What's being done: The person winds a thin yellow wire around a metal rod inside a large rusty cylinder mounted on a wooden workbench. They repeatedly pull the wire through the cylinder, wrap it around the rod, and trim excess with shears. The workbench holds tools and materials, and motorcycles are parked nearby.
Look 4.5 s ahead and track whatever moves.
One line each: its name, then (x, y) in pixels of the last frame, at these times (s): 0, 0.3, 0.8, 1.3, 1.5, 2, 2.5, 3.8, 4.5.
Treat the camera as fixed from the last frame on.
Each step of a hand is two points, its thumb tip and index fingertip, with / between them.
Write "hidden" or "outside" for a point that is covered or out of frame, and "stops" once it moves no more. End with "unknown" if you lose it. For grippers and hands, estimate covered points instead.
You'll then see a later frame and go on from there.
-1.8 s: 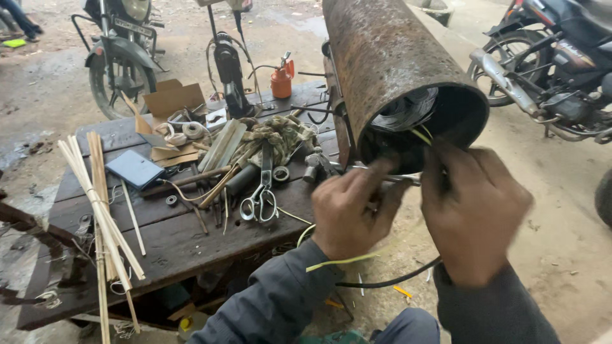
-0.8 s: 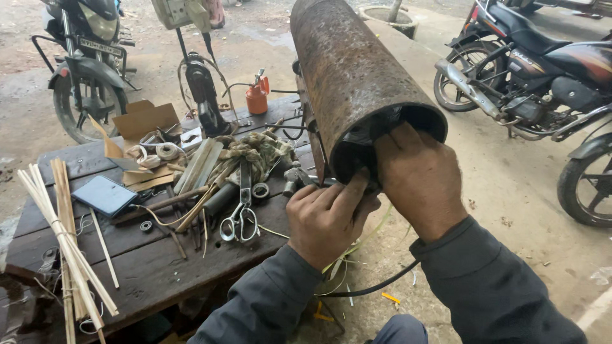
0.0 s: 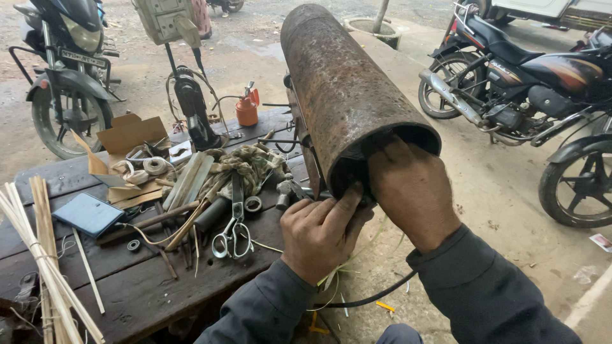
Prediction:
thin yellow wire strip: (365, 247) (366, 246) (376, 242) (387, 187) (384, 198) (365, 206) (357, 272) (380, 241) (397, 170)
green-handled screwdriver: (362, 191) (362, 191) (362, 191) (362, 191) (362, 191) (362, 191) (362, 191) hidden (383, 193)
left hand: (369, 212)/(359, 188) (368, 211)/(359, 188) (369, 211)/(359, 187) (356, 208)/(350, 173) (348, 202)/(355, 179) (345, 198)/(341, 191) (374, 214)/(364, 191) (368, 211)/(362, 186) (388, 203)/(372, 179)
right hand: (380, 169)/(377, 159) (379, 173)/(379, 170) (376, 167)/(377, 167) (421, 198)/(426, 180) (416, 204)/(419, 188) (381, 217)/(381, 203) (379, 167)/(378, 157) (367, 156)/(367, 153) (384, 202)/(401, 146)

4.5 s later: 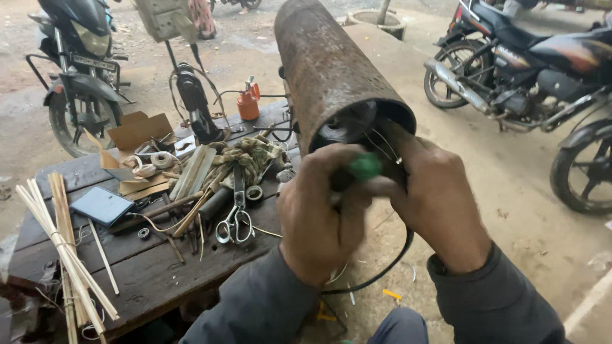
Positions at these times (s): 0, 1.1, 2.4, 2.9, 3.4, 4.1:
thin yellow wire strip: (384, 151) (405, 121) (404, 203) (404, 228) (394, 245) (371, 238)
green-handled screwdriver: (363, 168) (328, 197) hidden hidden hidden hidden
left hand: (367, 176)/(350, 154) (331, 200)/(336, 174) (352, 124)/(372, 93) (331, 125)/(370, 96) (336, 123)/(375, 108) (315, 153)/(322, 133)
right hand: (373, 182)/(387, 127) (459, 134)/(462, 138) (468, 211)/(476, 206) (451, 236)/(460, 226) (440, 251)/(445, 238) (419, 249)/(421, 234)

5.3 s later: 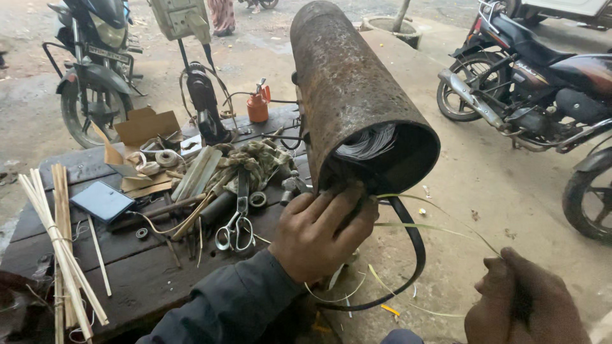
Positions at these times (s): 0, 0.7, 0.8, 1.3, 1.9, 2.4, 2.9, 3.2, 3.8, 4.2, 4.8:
thin yellow wire strip: (421, 226) (411, 237) (409, 239) (433, 212) (422, 163) (436, 243) (395, 266) (399, 258) (356, 239) (400, 207) (397, 269)
left hand: (364, 219)/(371, 208) (366, 216)/(365, 195) (373, 217)/(367, 196) (374, 219)/(365, 195) (381, 232)/(376, 177) (371, 249)/(390, 236) (389, 264)/(400, 242) (386, 277)/(398, 249) (338, 232)/(344, 224) (349, 232)/(340, 204) (365, 215)/(372, 199)
right hand: (504, 268)/(509, 262) (490, 274)/(494, 265) (485, 280)/(492, 273) (515, 272)/(514, 280) (565, 265)/(535, 270) (461, 277)/(478, 229) (395, 288)/(404, 234) (418, 272)/(418, 249) (390, 277)/(401, 267) (419, 245)/(429, 237) (383, 160)/(390, 166)

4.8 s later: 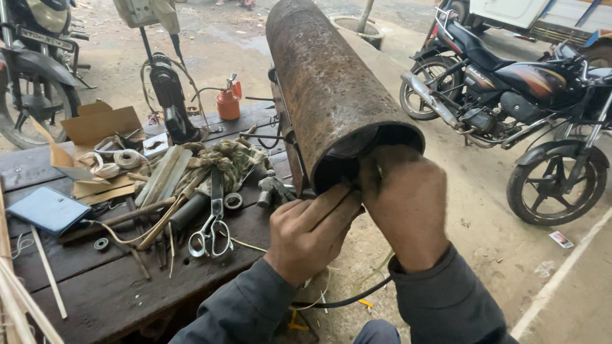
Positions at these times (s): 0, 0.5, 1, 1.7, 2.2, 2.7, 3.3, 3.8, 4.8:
thin yellow wire strip: (381, 266) (353, 255) (331, 270) (331, 274) (379, 193) (353, 215) (368, 239) (331, 273) (370, 229)
left hand: (349, 214)/(355, 199) (349, 218)/(344, 205) (351, 219)/(347, 208) (352, 222)/(351, 208) (348, 214)/(346, 184) (326, 203)/(331, 198) (354, 211)/(357, 189) (352, 214)/(347, 196) (356, 213)/(355, 196)
right hand: (365, 159)/(371, 165) (357, 161)/(368, 170) (356, 162)/(368, 169) (352, 165)/(359, 167) (418, 219)/(419, 206) (376, 235)/(384, 223) (369, 159)/(376, 159) (360, 164)/(371, 169) (363, 162)/(363, 148)

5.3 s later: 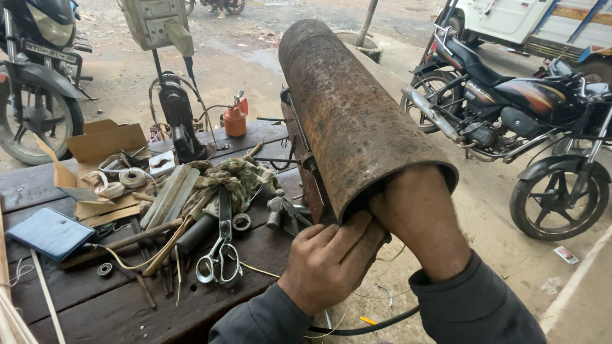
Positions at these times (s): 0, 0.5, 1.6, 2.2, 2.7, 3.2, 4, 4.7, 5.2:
thin yellow wire strip: (392, 256) (335, 317) (388, 186) (395, 198) (380, 191) (362, 205) (357, 233) (366, 215) (364, 221)
green-handled screwdriver: hidden hidden (381, 227) (397, 241) (420, 260) outside (277, 273) (261, 230) (261, 230)
left hand: (375, 244)/(378, 227) (371, 254)/(376, 236) (368, 233)/(362, 204) (399, 178)/(378, 161) (386, 238)/(383, 209) outside/(323, 341) (304, 246)/(301, 234) (366, 252)/(372, 235) (360, 235)/(352, 229)
right hand: (377, 187)/(376, 176) (372, 200)/(369, 189) (388, 195)/(389, 173) (401, 209)/(401, 190) (392, 211)/(392, 188) (382, 250)/(379, 231) (387, 160)/(391, 159) (381, 206)/(376, 193) (384, 224)/(376, 218)

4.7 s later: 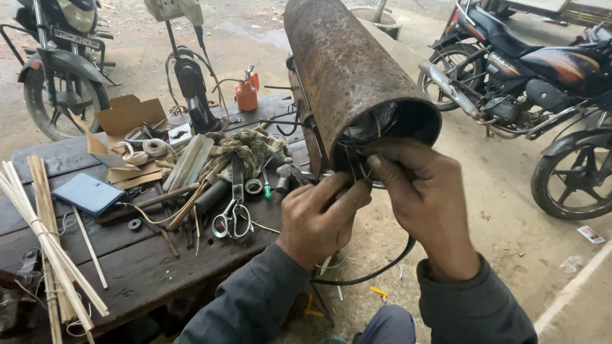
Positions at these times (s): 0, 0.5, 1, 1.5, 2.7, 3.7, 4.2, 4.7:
thin yellow wire strip: (361, 167) (361, 175) (370, 174) (369, 167) (359, 157) (356, 183) (309, 154) (326, 166)
left hand: (361, 202)/(366, 185) (356, 187)/(348, 181) (361, 187)/(362, 170) (375, 195)/(365, 167) (352, 222)/(358, 201) (335, 169)/(349, 158) (303, 201)/(309, 194) (313, 177)/(316, 172)
right hand: (375, 158)/(371, 147) (380, 177)/(373, 173) (387, 172)/(380, 167) (384, 175)/(378, 172) (393, 219)/(398, 219) (345, 253)/(345, 258) (329, 271)/(322, 253) unknown

